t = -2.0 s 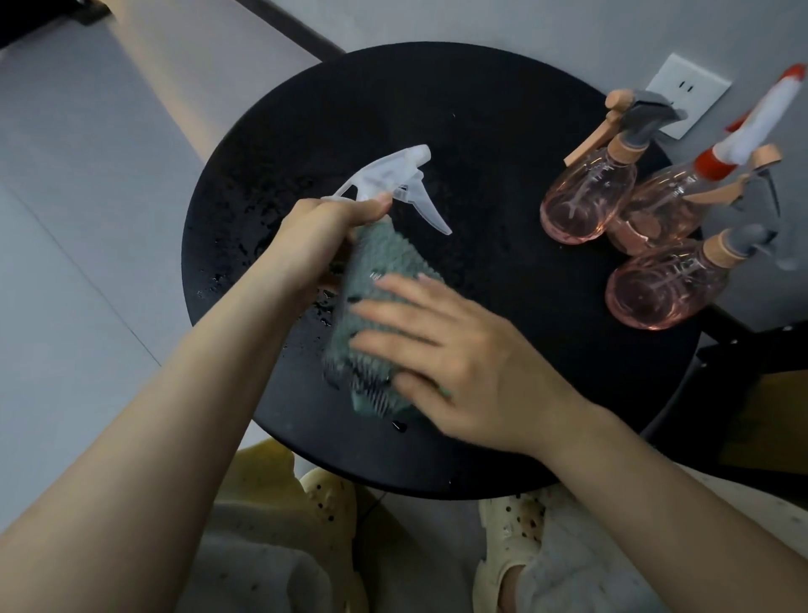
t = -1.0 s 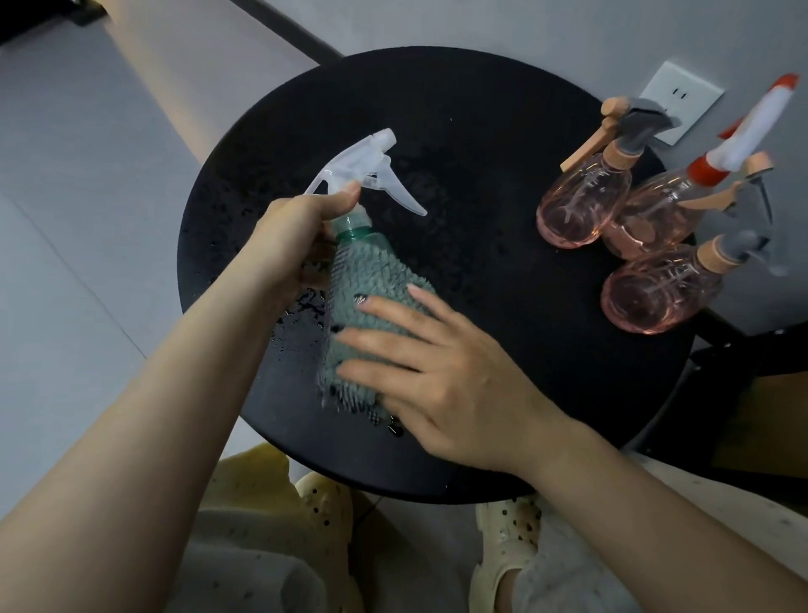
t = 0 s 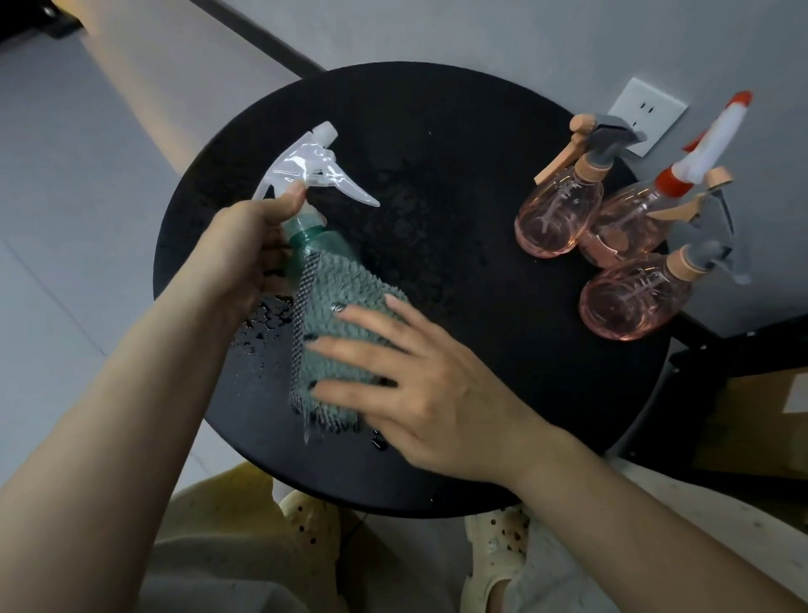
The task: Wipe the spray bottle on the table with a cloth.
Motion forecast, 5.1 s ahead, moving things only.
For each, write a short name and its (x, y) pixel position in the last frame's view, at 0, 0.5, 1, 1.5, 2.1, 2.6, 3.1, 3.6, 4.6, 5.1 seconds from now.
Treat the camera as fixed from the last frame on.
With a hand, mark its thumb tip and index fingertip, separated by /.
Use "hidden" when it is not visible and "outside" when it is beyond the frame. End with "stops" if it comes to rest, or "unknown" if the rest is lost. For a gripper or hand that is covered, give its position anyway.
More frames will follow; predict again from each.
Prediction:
green spray bottle with white trigger: (326, 265) (353, 294) (363, 273) (373, 310) (366, 289) (364, 296) (345, 271) (360, 295) (361, 299) (342, 283)
gray-green cleaning cloth: (341, 335) (407, 289) (430, 356) (363, 283) (358, 314) (367, 298) (347, 327) (412, 288) (405, 271) (339, 330)
left hand: (309, 184)/(322, 214) (338, 194)/(353, 229) (348, 189)/(362, 213) (376, 227)/(378, 248) (351, 222)/(365, 243) (348, 224)/(360, 242) (348, 216)/(357, 229) (350, 221)/(362, 229) (348, 221)/(357, 239) (344, 228)/(345, 245)
right hand: (359, 394)/(318, 378) (402, 307)/(377, 305) (415, 303)/(382, 313) (384, 318)/(360, 273) (376, 355)/(340, 310) (386, 325)/(365, 276) (367, 384)/(329, 346) (411, 304)/(397, 326) (399, 298)/(373, 298) (350, 402)/(317, 372)

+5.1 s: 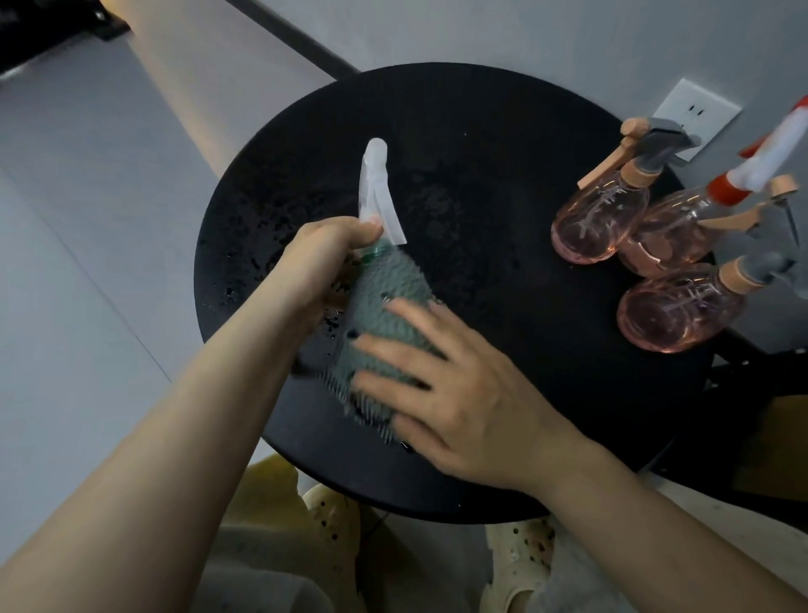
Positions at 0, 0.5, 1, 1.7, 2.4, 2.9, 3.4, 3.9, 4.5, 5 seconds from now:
green spray bottle with white trigger: (381, 284) (394, 296) (390, 283) (378, 263) (400, 297) (380, 290) (389, 290) (403, 284) (412, 296) (299, 300)
gray-green cleaning cloth: (379, 331) (402, 296) (457, 369) (378, 320) (446, 277) (413, 300) (407, 290) (460, 317) (468, 281) (387, 317)
left hand: (385, 229)/(386, 247) (380, 232)/(388, 242) (394, 198)/(400, 220) (398, 205)/(398, 228) (407, 216)/(410, 236) (400, 206)/(392, 241) (405, 202)/(401, 236) (402, 191)/(423, 230) (444, 229)/(448, 234) (321, 224)/(314, 222)
right hand: (388, 404)/(356, 372) (420, 325)/(397, 274) (441, 317)/(404, 321) (400, 387)/(360, 346) (437, 299)/(413, 287) (424, 336)/(401, 285) (424, 325)/(399, 271) (446, 299)/(402, 301) (456, 276)/(431, 254) (390, 323)/(384, 290)

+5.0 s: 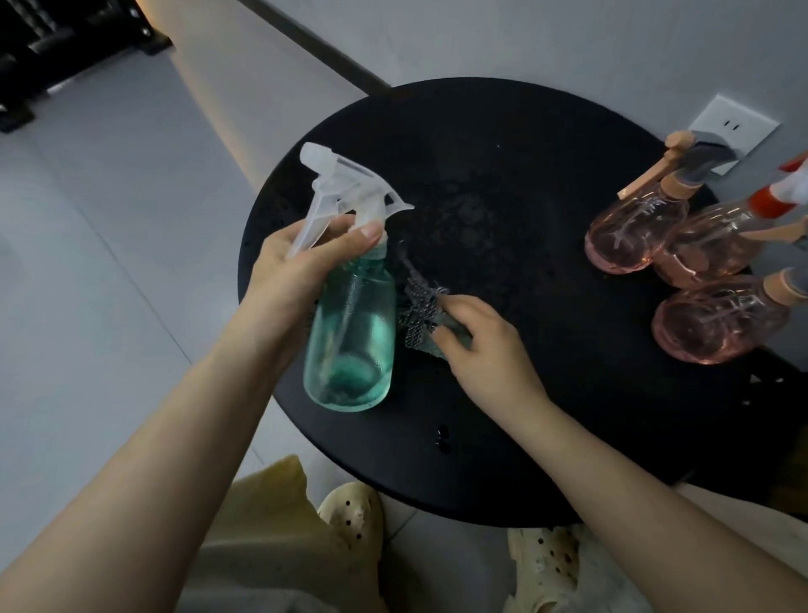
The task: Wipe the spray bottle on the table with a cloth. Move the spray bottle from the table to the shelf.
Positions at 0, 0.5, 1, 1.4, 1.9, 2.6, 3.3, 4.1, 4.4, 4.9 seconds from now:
green spray bottle with white trigger: (356, 297) (320, 310) (382, 304) (502, 284) outside hidden hidden outside outside outside
gray-green cleaning cloth: (429, 319) (387, 326) (385, 334) (383, 341) stops
left hand: (384, 226)/(370, 224) (340, 239)/(336, 239) (402, 220)/(396, 228) (522, 291)/(504, 192) outside unknown
right hand: (434, 324)/(427, 292) (372, 379)/(352, 342) (338, 343)/(390, 284) (459, 324)/(504, 270) outside unknown

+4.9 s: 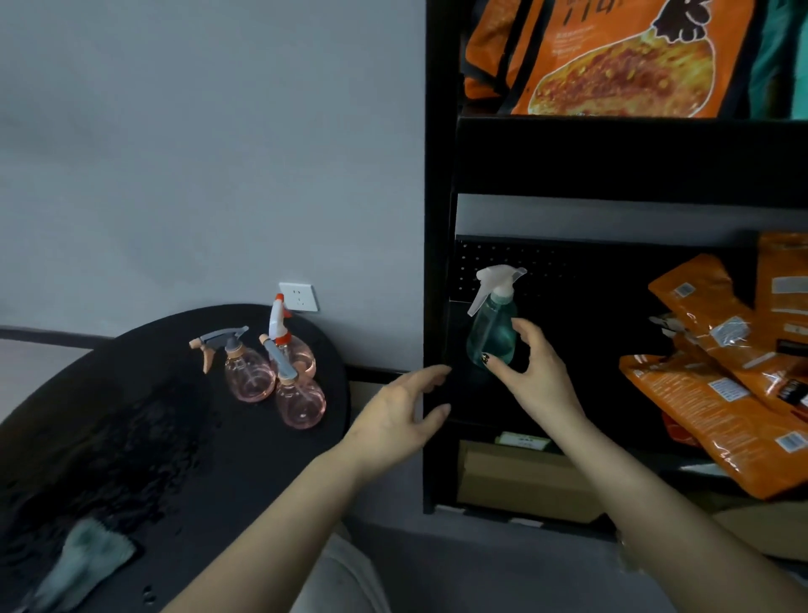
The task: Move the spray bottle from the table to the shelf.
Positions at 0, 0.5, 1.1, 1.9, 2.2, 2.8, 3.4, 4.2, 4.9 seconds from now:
pink spray bottle with gray and peach trigger: (297, 393) (297, 393) (297, 393) (290, 390) (294, 384) (444, 425) (584, 372) (549, 330) (548, 323)
left hand: (449, 402)/(452, 358) (337, 414)/(339, 365) (205, 405)/(205, 366) (215, 384)/(217, 347) (229, 376)/(233, 337) (381, 399)/(394, 343) (520, 374)/(524, 319) (528, 348)/(536, 300) (507, 376)/(515, 321)
right hand: (485, 357)/(511, 317) (402, 413)/(413, 363) (269, 383)/(283, 355) (276, 362)/(283, 352) (285, 353)/(288, 348) (446, 386)/(437, 381) (598, 325)/(590, 313) (560, 288)/(562, 276) (542, 358)/(549, 301)

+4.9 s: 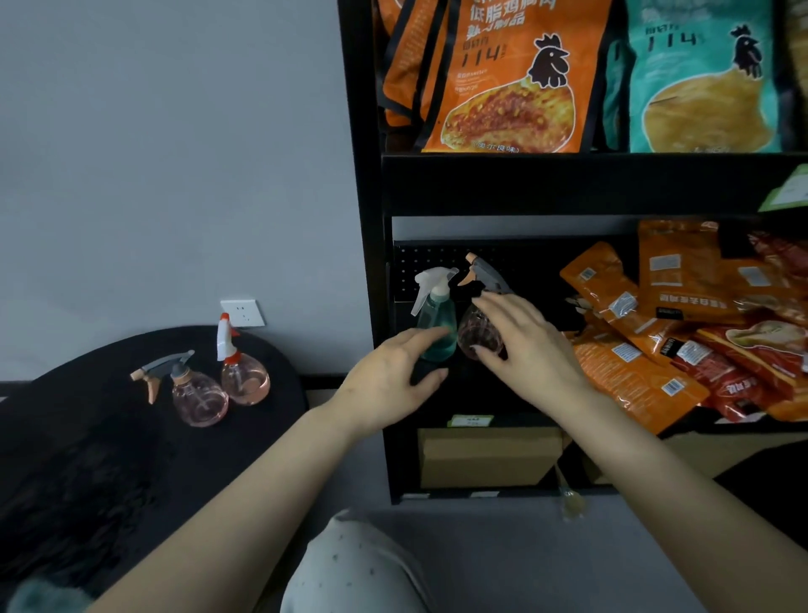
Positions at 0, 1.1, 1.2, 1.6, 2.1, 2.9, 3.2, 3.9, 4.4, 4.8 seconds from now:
pink spray bottle with gray and peach trigger: (194, 392) (194, 392) (194, 392) (194, 392) (185, 404) (272, 448) (378, 433) (442, 358) (437, 363) (439, 366)
left hand: (448, 367)/(450, 319) (139, 451)/(137, 406) (130, 445)/(129, 402) (126, 426)/(123, 389) (129, 436)/(126, 400) (208, 441)/(219, 387) (325, 427)/(332, 369) (417, 382)/(422, 332) (404, 386)/(413, 338) (386, 396)/(392, 348)
right hand: (476, 348)/(477, 298) (193, 404)/(177, 368) (178, 391)/(159, 355) (177, 384)/(147, 351) (185, 404)/(152, 372) (256, 413)/(231, 380) (382, 395)/(360, 354) (450, 336)/(434, 306) (446, 344)/(428, 314) (435, 348)/(424, 318)

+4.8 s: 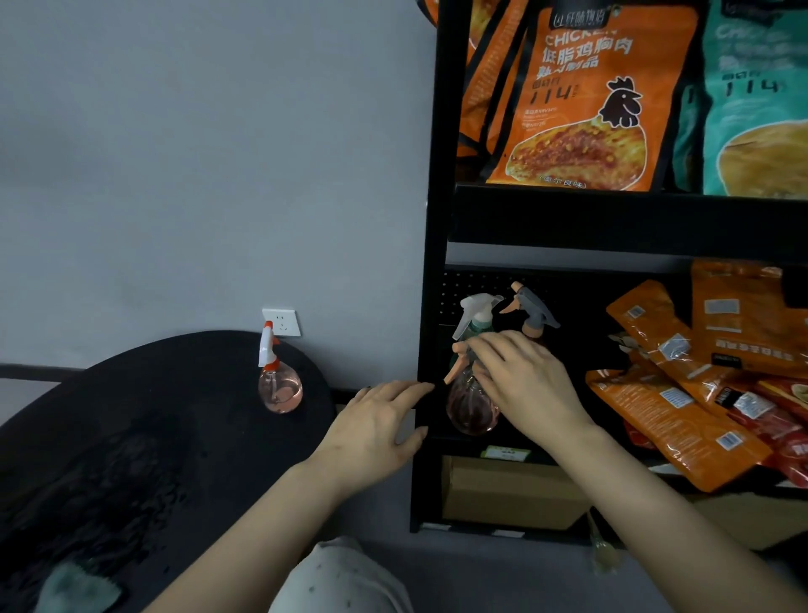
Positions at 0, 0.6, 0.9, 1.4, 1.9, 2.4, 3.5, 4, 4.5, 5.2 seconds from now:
pink spray bottle with red and white trigger: (276, 378) (276, 378) (276, 378) (268, 382) (272, 383) (296, 409) (566, 412) (543, 385) (539, 389) (545, 388)
left hand: (430, 419)/(437, 371) (262, 444)/(267, 392) (218, 429)/(222, 384) (226, 402)/(228, 368) (231, 403)/(234, 370) (262, 414)/(270, 371) (503, 421)/(519, 367) (503, 400)/(517, 355) (496, 388)/(509, 356) (485, 347)/(474, 350)
right hand: (480, 375)/(471, 343) (305, 419)/(306, 386) (258, 383)/(264, 350) (251, 361)/(267, 322) (268, 359)/(265, 327) (295, 383)/(278, 338) (582, 377)/(577, 324) (561, 350)/(555, 310) (552, 361)/(550, 322) (468, 402)/(490, 371)

